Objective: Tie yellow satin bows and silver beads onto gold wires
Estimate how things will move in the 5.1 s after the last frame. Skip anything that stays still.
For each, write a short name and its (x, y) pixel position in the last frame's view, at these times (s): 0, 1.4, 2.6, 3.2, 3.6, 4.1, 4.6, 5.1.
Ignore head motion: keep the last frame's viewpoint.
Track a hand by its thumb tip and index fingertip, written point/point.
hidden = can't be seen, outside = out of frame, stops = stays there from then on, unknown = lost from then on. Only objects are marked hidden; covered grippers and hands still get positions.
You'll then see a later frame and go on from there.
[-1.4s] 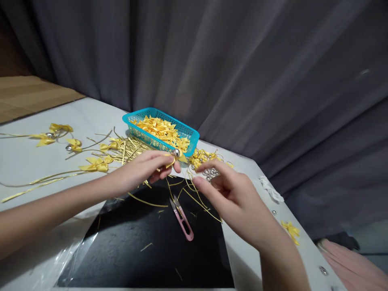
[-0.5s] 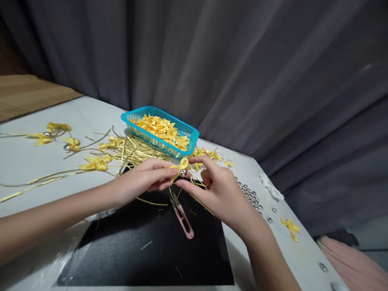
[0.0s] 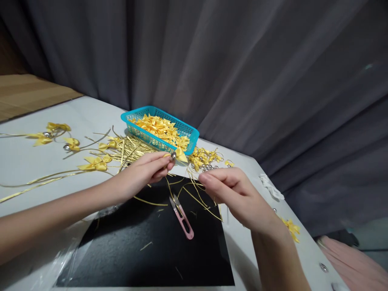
yellow satin bow with silver bead: (178, 155) (177, 168) (173, 177) (187, 166) (187, 167) (184, 170) (188, 168) (183, 167)
left hand: (178, 159)/(168, 171) (190, 180)/(183, 181) (183, 172)/(173, 170) (190, 178)/(186, 156) (188, 178)/(184, 164) (182, 164)/(182, 166) (186, 171)/(182, 167) (181, 166)/(177, 161)
right hand: (194, 176)/(225, 198) (179, 172)/(192, 183) (202, 160)/(207, 183) (186, 171)/(193, 178) (191, 160)/(192, 166) (176, 182)/(186, 174) (177, 179)/(190, 168) (181, 171)/(186, 173)

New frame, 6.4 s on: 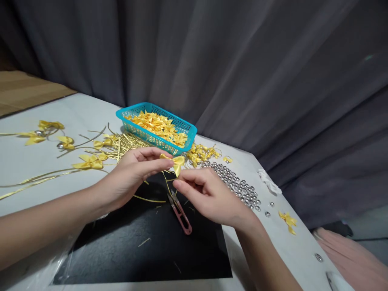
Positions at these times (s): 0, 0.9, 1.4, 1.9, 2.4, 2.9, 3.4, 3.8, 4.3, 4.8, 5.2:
yellow satin bow with silver bead: (176, 163) (175, 184) (171, 199) (171, 196) (177, 200) (177, 200) (177, 197) (176, 198) (178, 198) (175, 197) (171, 199)
left hand: (175, 159)/(170, 157) (174, 193)/(162, 189) (173, 193)/(169, 194) (172, 195)/(167, 195) (177, 196)/(169, 198) (176, 198)/(166, 198) (176, 199)/(172, 200) (174, 195)/(170, 197) (177, 199)/(171, 199) (171, 193)/(166, 197) (170, 193)/(164, 199)
right hand: (173, 179)/(195, 193) (201, 182)/(208, 172) (176, 205)/(169, 200) (174, 193)/(175, 193) (182, 189)/(181, 196) (167, 207)/(171, 206) (181, 201)/(186, 217) (179, 192)/(186, 214) (162, 205)/(175, 207) (166, 202)/(175, 208) (175, 164)/(174, 162)

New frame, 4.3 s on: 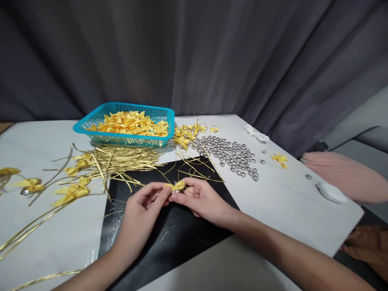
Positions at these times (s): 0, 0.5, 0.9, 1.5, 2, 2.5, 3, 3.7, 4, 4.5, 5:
yellow satin bow with silver bead: (176, 188) (173, 188) (172, 190) (168, 190) (163, 188) stops
gold wire: hidden hidden hidden (151, 155) (154, 169) (157, 186) (174, 192) (172, 198) (176, 192) (174, 202) (174, 209)
left hand: (176, 189)/(172, 191) (169, 186)/(166, 191) (169, 185)/(167, 193) (164, 182)/(161, 183) (152, 169)/(153, 169) (152, 169)/(156, 173) (173, 185)/(180, 189) (175, 190)/(177, 203) (170, 188)/(167, 199) (169, 198)/(164, 208) (171, 205)/(168, 213)
right hand: (164, 201)/(180, 196) (167, 196)/(180, 196) (165, 156)/(162, 155) (154, 151)/(151, 155) (160, 180)/(156, 175) (169, 197)/(169, 197) (176, 190)/(178, 192) (175, 194)/(172, 196) (182, 186)/(181, 186) (177, 200)/(178, 188) (175, 214)/(175, 206)

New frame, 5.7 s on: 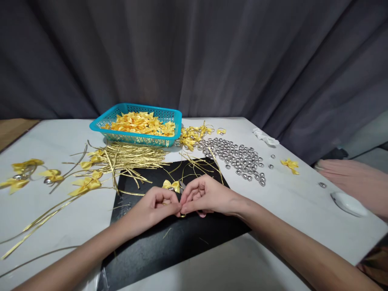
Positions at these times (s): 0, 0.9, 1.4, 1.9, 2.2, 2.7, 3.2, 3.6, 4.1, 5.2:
gold wire: (181, 211) (178, 194) (177, 200) (175, 198) (176, 196) (177, 196) (178, 193) (180, 200) (181, 193) (176, 191)
left hand: (185, 208)/(177, 219) (176, 192)/(173, 203) (178, 192)/(172, 207) (178, 184)/(162, 197) (181, 183)/(170, 200) (182, 186)/(173, 202) (181, 184)/(176, 199) (185, 193)/(178, 205) (178, 188)/(176, 197) (173, 188)/(172, 192)
right hand: (176, 214)/(181, 206) (179, 190)/(179, 191) (175, 207)/(180, 196) (178, 193)/(178, 191) (176, 193)/(175, 191) (174, 194)/(177, 194) (180, 189)/(180, 196) (176, 204)/(182, 201) (181, 194)/(185, 195) (179, 191)/(185, 194)

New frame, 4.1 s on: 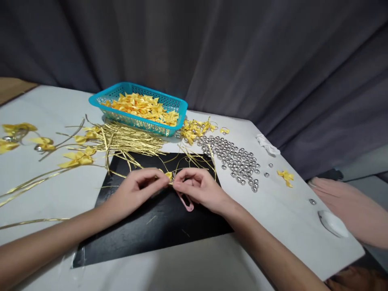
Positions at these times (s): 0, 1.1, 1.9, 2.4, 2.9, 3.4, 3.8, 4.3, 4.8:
yellow satin bow with silver bead: (169, 176) (166, 182) (159, 172) (166, 184) (166, 186) (166, 182) (169, 186) (169, 188) (165, 193)
gold wire: (172, 184) (167, 181) (174, 183) (222, 168) (209, 167) (232, 152) (189, 177) (167, 213) hidden
left hand: (170, 178)/(166, 187) (165, 177)/(163, 181) (162, 179)/(158, 170) (164, 191)/(166, 174) (168, 184)/(168, 182) (169, 186)/(166, 187) (172, 187)/(168, 184) (172, 187)/(171, 189) (172, 191)/(170, 192)
right hand: (171, 185)/(175, 186) (170, 181)/(175, 185) (175, 185)/(182, 188) (222, 168)/(226, 171) (209, 168)/(216, 170) (232, 153)/(235, 157) (194, 180)/(197, 183) (171, 216)/(175, 218) (169, 196)/(173, 201)

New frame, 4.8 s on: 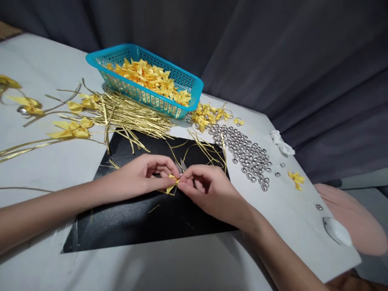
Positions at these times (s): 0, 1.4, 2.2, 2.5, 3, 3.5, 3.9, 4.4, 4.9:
left hand: (182, 181)/(178, 182) (177, 190)/(177, 180) (181, 179)/(177, 172) (180, 177)/(177, 171) (181, 178)/(175, 174) (178, 189)/(177, 181) (182, 183)/(178, 181) (179, 177)/(177, 177) (179, 178)/(176, 184)
right hand: (178, 186)/(182, 192) (172, 181)/(177, 184) (177, 183)/(178, 189) (179, 179)/(179, 185) (182, 178)/(180, 183) (175, 181)/(177, 185) (177, 182)/(178, 187) (177, 180)/(178, 181) (176, 178)/(179, 179)

